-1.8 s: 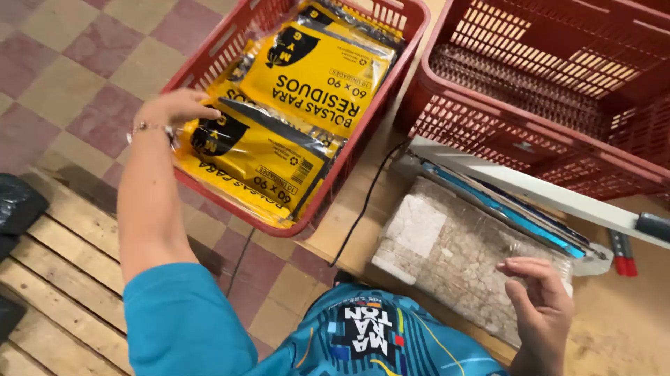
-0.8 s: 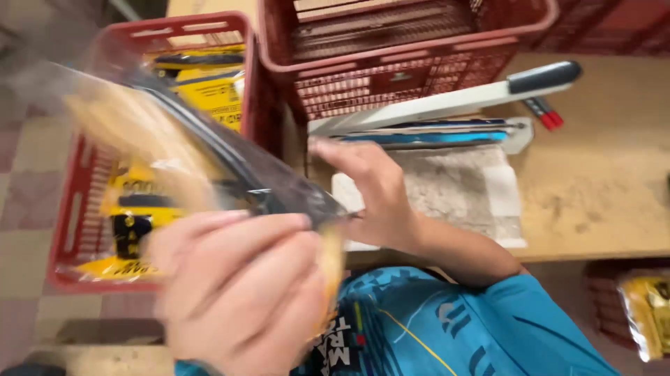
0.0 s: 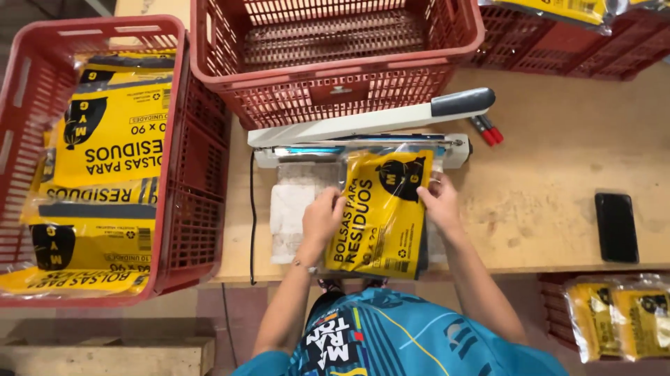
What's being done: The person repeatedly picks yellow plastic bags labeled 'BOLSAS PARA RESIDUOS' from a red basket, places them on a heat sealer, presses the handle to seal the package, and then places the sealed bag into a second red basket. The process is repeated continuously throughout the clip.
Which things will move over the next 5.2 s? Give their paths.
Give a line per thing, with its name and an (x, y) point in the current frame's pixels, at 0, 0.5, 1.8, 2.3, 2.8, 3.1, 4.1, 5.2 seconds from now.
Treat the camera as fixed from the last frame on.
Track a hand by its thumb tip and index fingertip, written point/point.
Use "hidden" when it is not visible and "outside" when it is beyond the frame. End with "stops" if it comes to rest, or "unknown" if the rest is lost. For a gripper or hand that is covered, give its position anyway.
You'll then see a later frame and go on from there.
yellow pack of garbage bags: (381, 212) (365, 217) (356, 219) (359, 208) (360, 207) (354, 208) stops
white heat sealer handle with black grip: (375, 120) (375, 120) (375, 120) (375, 120) (377, 126) (364, 139) (364, 140) (371, 125)
left hand: (348, 199)/(342, 198) (361, 206)/(359, 188) (300, 172)/(297, 171) (306, 162)/(300, 163) (311, 161)/(302, 163) (307, 160)/(299, 161) (78, 160)/(83, 175) (63, 169)/(73, 172)
right hand: (412, 190)/(425, 174) (365, 223)/(364, 202) (396, 162)/(410, 163) (407, 149)/(414, 148) (368, 105)/(383, 106) (364, 123)/(378, 127) (363, 123)/(379, 128) (377, 125)/(378, 131)

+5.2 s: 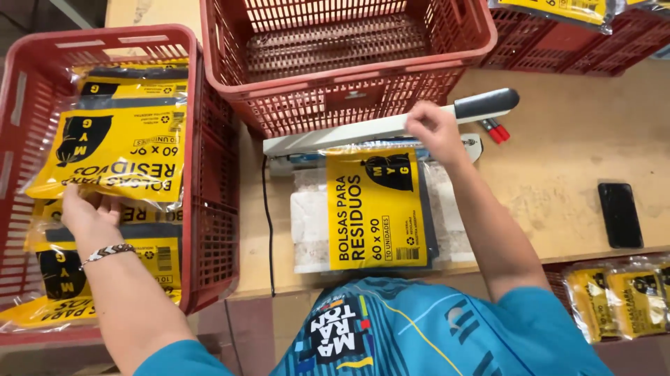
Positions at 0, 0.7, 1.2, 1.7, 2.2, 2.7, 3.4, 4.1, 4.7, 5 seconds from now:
yellow pack of garbage bags: (378, 207) (372, 209) (341, 161) outside (287, 29) (284, 60) stops
yellow pack of garbage bags: (115, 154) (81, 174) (26, 194) outside (263, 186) (389, 221) (386, 211) (379, 211) (383, 206) (383, 206)
yellow pack of garbage bags: (134, 90) (134, 90) (134, 90) (134, 90) (134, 90) (134, 90) (134, 90) (134, 90) (130, 122) (126, 123)
white heat sealer handle with black grip: (393, 125) (393, 125) (393, 125) (393, 125) (393, 125) (393, 125) (393, 125) (380, 141) stops
left hand: (75, 185)/(84, 187) (37, 164)/(11, 161) (15, 175)/outside (30, 170)/(9, 160) (255, 234)/(236, 206) (333, 190)/(325, 185) (325, 177)/(323, 173) (328, 174)/(318, 168) (101, 161)/(90, 174) (114, 148)/(98, 163)
right hand: (408, 123)/(409, 129) (392, 198)/(410, 199) (387, 169)/(395, 175) outside (359, 195)/(315, 133) (430, 174)/(430, 173) (413, 146)/(418, 148) (382, 123)/(394, 124) (388, 124)/(395, 128) (392, 128)/(400, 131)

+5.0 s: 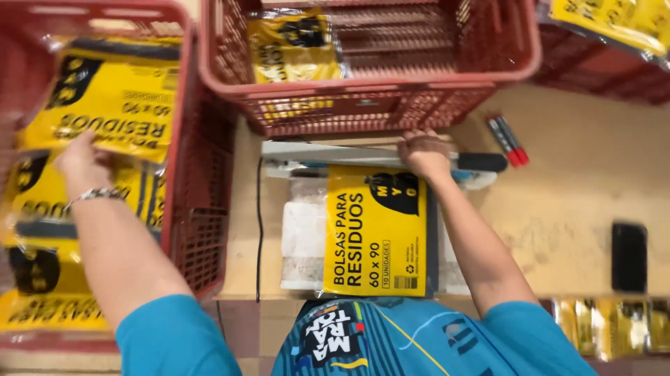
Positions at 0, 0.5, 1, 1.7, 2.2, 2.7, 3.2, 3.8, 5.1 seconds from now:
yellow pack of garbage bags: (379, 230) (379, 230) (379, 230) (368, 231) (345, 239) outside (350, 38) stops
yellow pack of garbage bags: (110, 102) (111, 96) (105, 199) (218, 272) (227, 278) (223, 268) (350, 230) (381, 239) (374, 228)
white heat sealer handle with black grip: (385, 156) (384, 155) (398, 149) (402, 144) (402, 144) (402, 144) (402, 144) (402, 144) (385, 152)
left hand: (95, 131)/(76, 146) (66, 100)/(73, 118) (7, 243)/(27, 246) (225, 310)/(222, 321) (228, 321)/(221, 337) (234, 316)/(227, 323) (328, 309)/(311, 318) (324, 208)/(316, 202) (217, 214)/(209, 211)
right hand: (400, 140)/(408, 143) (399, 136)/(404, 140) (404, 133)/(405, 132) (391, 222)/(423, 208) (380, 236)/(375, 222) outside (385, 185)/(370, 178) (427, 186)/(427, 186) (399, 138)/(407, 142)

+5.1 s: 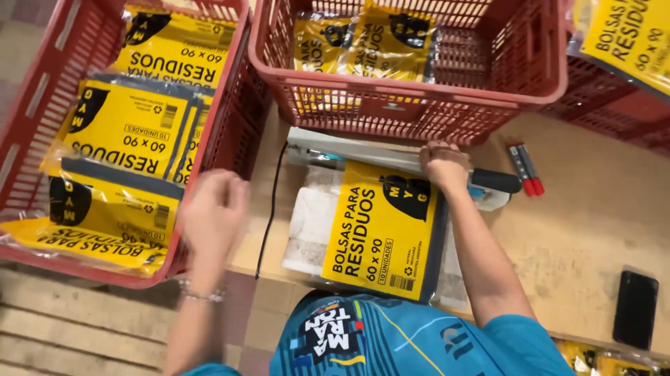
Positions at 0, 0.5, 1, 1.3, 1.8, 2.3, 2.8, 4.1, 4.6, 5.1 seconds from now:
yellow pack of garbage bags: (385, 230) (385, 230) (385, 230) (385, 230) (387, 229) (360, 236) (403, 21) (370, 43) stops
yellow pack of garbage bags: (128, 127) (128, 127) (125, 127) (119, 129) (104, 111) (133, 143) (226, 203) (383, 222) stops
white heat sealer handle with black grip: (406, 160) (403, 159) (402, 161) (405, 160) (422, 153) (422, 153) (422, 153) (422, 153) (418, 153) (403, 158)
left hand: (241, 180)/(235, 176) (119, 141)/(68, 149) (179, 147)/(156, 133) (176, 141)/(151, 122) (107, 113)/(105, 115) (116, 194)/(94, 164) (210, 263)/(186, 291) (368, 206)/(348, 170) (357, 206)/(343, 173) (187, 157)/(179, 154)
right hand: (422, 147)/(429, 153) (423, 149)/(426, 155) (424, 151)/(426, 157) (426, 146)/(438, 155) (409, 230)/(450, 224) (394, 239)/(398, 229) (485, 34)/(504, 4) (434, 203)/(445, 203) (408, 130)/(422, 128) (403, 144)/(415, 145)

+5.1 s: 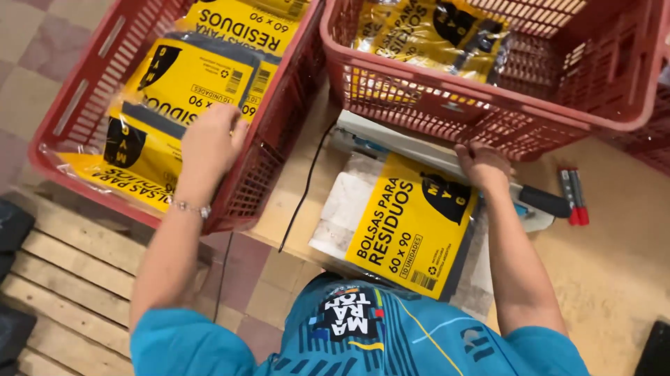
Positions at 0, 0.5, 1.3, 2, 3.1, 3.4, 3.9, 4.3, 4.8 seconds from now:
yellow pack of garbage bags: (414, 225) (414, 225) (414, 225) (415, 225) (488, 271) (610, 202) (447, 41) stops
yellow pack of garbage bags: (188, 86) (188, 81) (163, 35) (361, 170) (409, 231) (409, 236) (405, 241) (401, 238) (411, 229)
white heat sealer handle with black grip: (452, 162) (452, 160) (461, 162) (486, 160) stops
left hand: (247, 121)/(239, 117) (239, 85)/(227, 77) (143, 34)/(135, 54) (323, 216)/(317, 214) (401, 282)/(403, 277) (402, 291)/(406, 284) (368, 218)/(361, 201) (376, 173)/(362, 162) (383, 158)/(375, 159)
right hand: (456, 147)/(467, 151) (459, 144)/(468, 150) (471, 141)/(477, 151) (435, 235)/(473, 239) (517, 278)/(516, 286) outside (571, 169)/(561, 196) (474, 207)/(487, 209) (492, 193)/(498, 193)

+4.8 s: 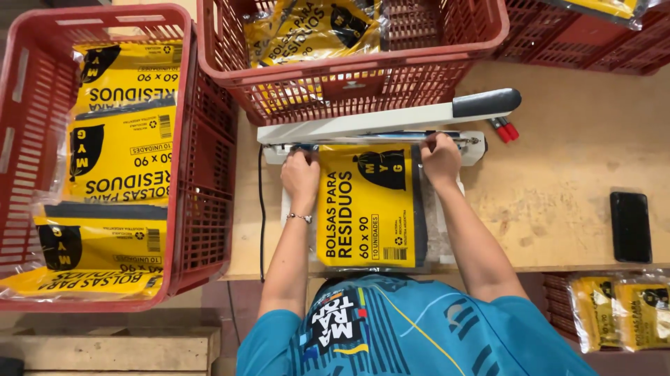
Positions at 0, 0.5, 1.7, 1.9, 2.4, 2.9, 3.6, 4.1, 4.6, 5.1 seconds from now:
yellow pack of garbage bags: (370, 207) (368, 206) (367, 209) (367, 209) (368, 205) (356, 207) outside (306, 26) stops
yellow pack of garbage bags: (120, 155) (120, 155) (114, 156) (117, 159) (101, 159) (76, 133) (117, 216) (372, 208) (372, 201) (372, 202)
white heat sealer handle with black grip: (390, 119) (386, 125) (376, 137) (377, 139) (389, 119) stops
left hand: (315, 155)/(309, 159) (312, 152)/(308, 158) (169, 138)/(146, 130) (159, 136)/(156, 134) (154, 142)/(142, 134) (71, 125)/(68, 126) (168, 283)/(157, 295) (384, 279)/(390, 264) (347, 197)/(339, 175) (339, 194)/(331, 172)
right hand: (422, 145)/(428, 142) (380, 109)/(394, 110) (383, 118)/(390, 122) (383, 120)/(389, 123) (382, 181)/(403, 175) (377, 195)/(384, 201) (357, 58)/(355, 61) (412, 172)/(415, 161) (420, 151)/(427, 150) (384, 102)/(396, 104)

